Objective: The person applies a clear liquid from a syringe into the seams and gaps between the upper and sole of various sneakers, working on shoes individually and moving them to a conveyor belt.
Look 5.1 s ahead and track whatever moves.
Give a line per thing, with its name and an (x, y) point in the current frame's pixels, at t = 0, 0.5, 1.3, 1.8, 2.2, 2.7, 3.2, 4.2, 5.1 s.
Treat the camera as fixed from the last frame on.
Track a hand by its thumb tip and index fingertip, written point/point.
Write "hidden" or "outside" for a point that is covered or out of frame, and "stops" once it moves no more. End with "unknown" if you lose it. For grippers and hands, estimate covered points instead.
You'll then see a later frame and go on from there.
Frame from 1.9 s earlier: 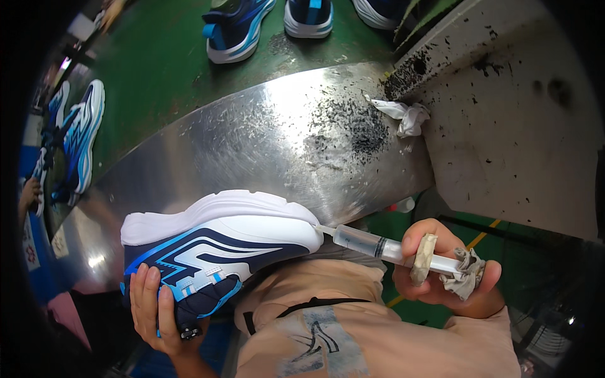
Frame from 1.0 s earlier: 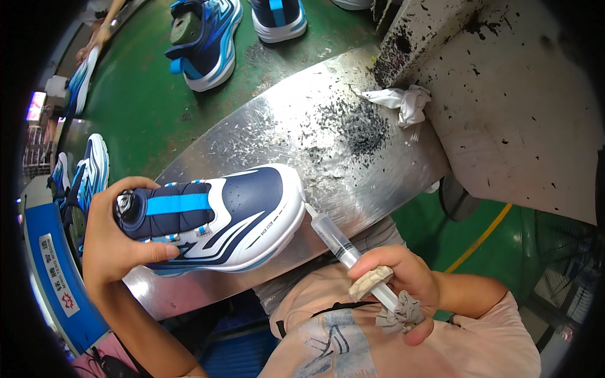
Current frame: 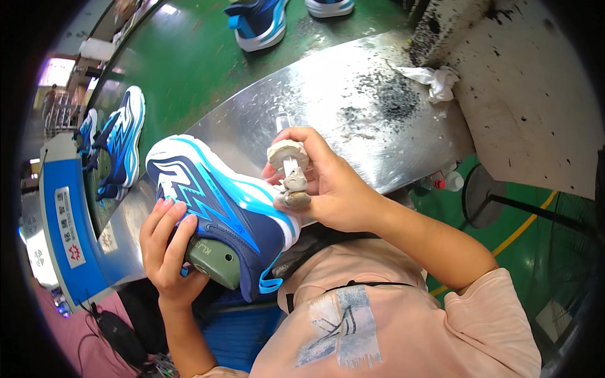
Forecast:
clear syringe with wrapped plunger: (287, 154) (272, 158) (271, 158) (276, 154) (361, 130) (371, 161) (378, 175) (317, 242) (402, 151)
navy, blue and white sneaker: (222, 210) (225, 209) (223, 209) (225, 206) (232, 204) (232, 199) (231, 199) hidden (200, 69)
left hand: (202, 244)/(192, 216) (212, 246)/(195, 216) (202, 243)/(188, 211) (201, 239)/(190, 203) (198, 231)/(195, 185) (202, 223)/(201, 172) (205, 223)/(201, 172) unknown
right hand: (276, 209)/(277, 142) (270, 209)/(257, 151) (268, 198)/(259, 151) (269, 197)/(261, 148) (344, 214)/(349, 110) (359, 238)/(361, 144) (370, 264)/(367, 163) (370, 327)/(306, 235) (396, 197)/(403, 126)

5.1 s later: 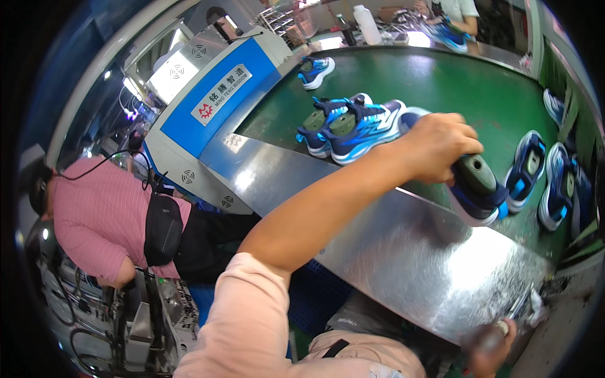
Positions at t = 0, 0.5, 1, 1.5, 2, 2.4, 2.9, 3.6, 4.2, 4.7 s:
clear syringe with wrapped plunger: (496, 331) (496, 326) (499, 311) (496, 302) (474, 341) (500, 325) (495, 315) (498, 323) (482, 260) (477, 258)
navy, blue and white sneaker: (460, 175) (469, 148) stops
navy, blue and white sneaker: (364, 129) (364, 129) (364, 129) (372, 167) (413, 258) (417, 279) (426, 272) (426, 276) (427, 280) (428, 282)
left hand: (449, 173)/(473, 151) (436, 164)/(448, 136) unknown
right hand: (473, 351)/(507, 318) (459, 347)/(495, 320) (466, 332)/(500, 302) (463, 322)/(496, 293) (441, 367)/(478, 331) (466, 348)/(501, 316) (457, 336)/(497, 306) (462, 345)/(500, 314) (465, 280)/(485, 246) (459, 280)/(481, 246)

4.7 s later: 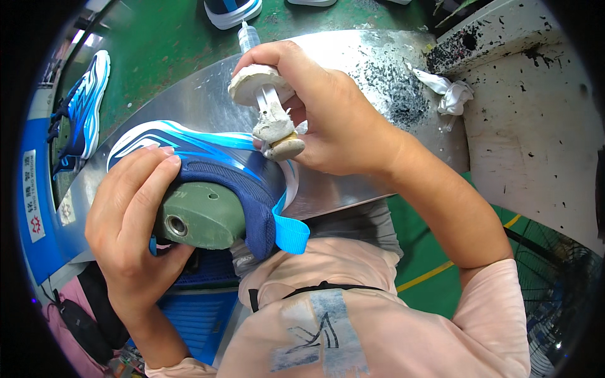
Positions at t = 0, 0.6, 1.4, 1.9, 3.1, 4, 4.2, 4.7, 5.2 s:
clear syringe with wrapped plunger: (261, 87) (251, 96) (295, 88) (379, 159) (74, 144) (76, 174) (81, 175) (167, 222) (321, 243)
navy, blue and white sneaker: (208, 184) (208, 186) (211, 192) (210, 190) (169, 211) (182, 205) (185, 204) (179, 213) (177, 223)
left hand: (180, 223)/(173, 160) (177, 226)/(171, 162) (181, 229)/(170, 166) (173, 232)/(166, 171) (213, 282)/(209, 264) (215, 302)/(208, 280) (223, 299)/(217, 281) (226, 287)/(216, 280) (200, 267)/(194, 258)
right hand: (268, 136)/(245, 68) (269, 130)/(243, 75) (282, 146)/(290, 64) (352, 226)/(373, 129) unknown

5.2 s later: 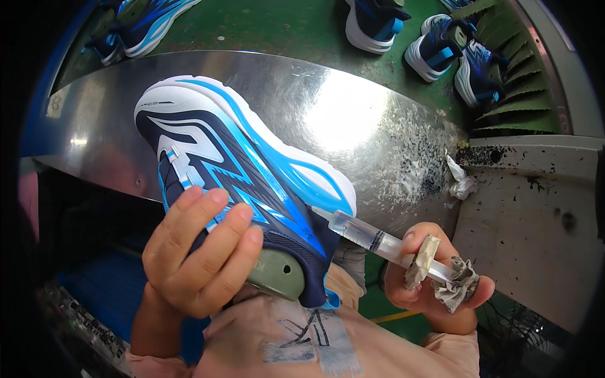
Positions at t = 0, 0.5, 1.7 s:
clear syringe with wrapped plunger: (397, 251) (411, 247) (426, 234)
navy, blue and white sneaker: (246, 189) (272, 186) (348, 175)
left hand: (247, 244)/(255, 232) (244, 234)/(252, 207) (308, 216)/(368, 121)
right hand: (520, 287)/(389, 236) (498, 276)/(388, 236) (472, 259)/(393, 217)

